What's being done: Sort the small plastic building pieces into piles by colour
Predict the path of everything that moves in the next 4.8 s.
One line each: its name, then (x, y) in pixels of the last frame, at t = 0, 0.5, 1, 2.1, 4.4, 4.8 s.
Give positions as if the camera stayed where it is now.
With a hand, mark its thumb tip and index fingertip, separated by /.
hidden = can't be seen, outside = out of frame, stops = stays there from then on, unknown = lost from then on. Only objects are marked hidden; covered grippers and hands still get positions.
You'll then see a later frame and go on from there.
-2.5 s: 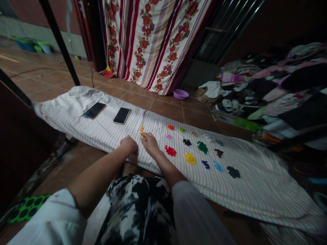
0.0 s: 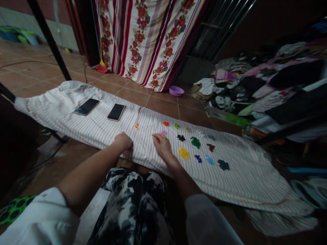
small yellow plastic piece: (135, 125) (136, 126) (143, 130) (184, 150) hidden hidden
small yellow plastic piece: (137, 125) (137, 125) (137, 125) (137, 125) (147, 130) (189, 148)
right hand: (155, 139)/(151, 137) (136, 129)/(137, 129) (144, 133)/(142, 131) (188, 150)/(184, 148) (147, 132)/(145, 130) (190, 149)/(188, 146)

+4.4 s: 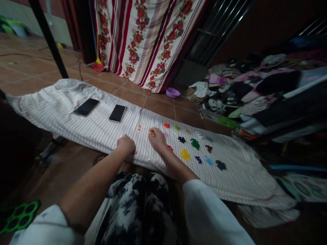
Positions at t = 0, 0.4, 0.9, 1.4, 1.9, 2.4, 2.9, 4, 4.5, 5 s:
small yellow plastic piece: (150, 131) (190, 150) (187, 151) hidden hidden hidden hidden hidden hidden hidden
small yellow plastic piece: (140, 124) (140, 124) (140, 124) (140, 124) (140, 124) (140, 124) (139, 125) (154, 129) (179, 141) (186, 152)
right hand: (152, 134)/(149, 132) (192, 151)/(190, 148) (192, 153)/(188, 151) (190, 157)/(189, 149) (194, 156)/(192, 148) (167, 139)/(162, 134) (142, 126)/(136, 123) (158, 131)/(153, 130) (184, 143)/(179, 142) (193, 156)/(187, 154)

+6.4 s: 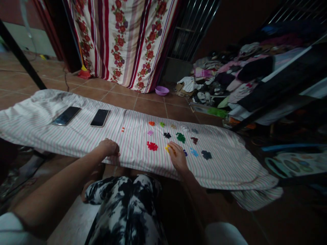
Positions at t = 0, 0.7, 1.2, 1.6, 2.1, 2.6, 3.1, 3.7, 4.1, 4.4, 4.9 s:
small orange plastic piece: (123, 129) (123, 129) (123, 127) (123, 126) (135, 124) (151, 121) hidden hidden hidden hidden hidden
right hand: (170, 148)/(167, 145) (141, 132)/(137, 130) (122, 128)/(118, 129) (124, 126)/(122, 127) (136, 125)/(133, 126) (152, 121)/(149, 120) (153, 124)/(150, 122) stops

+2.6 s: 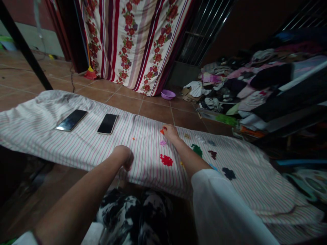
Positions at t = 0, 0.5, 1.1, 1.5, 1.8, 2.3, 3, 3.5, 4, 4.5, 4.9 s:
small orange plastic piece: (133, 139) (133, 139) (133, 139) (133, 139) (133, 139) (133, 139) (133, 139) (133, 139) (133, 139) (163, 130) hidden
right hand: (165, 130)/(161, 129) (166, 134)/(162, 131) (164, 133)/(161, 130) (167, 134)/(165, 130) (165, 133)/(164, 130) (166, 132)/(163, 129) (161, 134)/(162, 128) (154, 132)/(150, 130) (134, 139)/(131, 140) (163, 131)/(160, 130) (165, 130)/(162, 126)

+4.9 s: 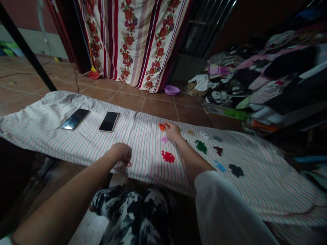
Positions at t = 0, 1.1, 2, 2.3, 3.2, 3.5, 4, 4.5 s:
right hand: (166, 126)/(163, 123) (204, 224)/(185, 227) (178, 162)/(173, 157) (176, 162)/(174, 159) (178, 160)/(173, 155) (179, 158)/(173, 155) (181, 159)/(173, 154) (192, 157)/(189, 153)

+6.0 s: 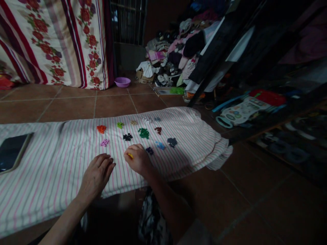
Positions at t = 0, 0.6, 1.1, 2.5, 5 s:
left hand: (114, 165)/(115, 161) (116, 163)/(120, 157) (153, 135)/(153, 131) (166, 133)/(165, 126) unknown
right hand: (127, 154)/(126, 157) (158, 133)/(153, 131) (182, 131)/(176, 128) (194, 132)/(190, 130) (161, 149)/(153, 144)

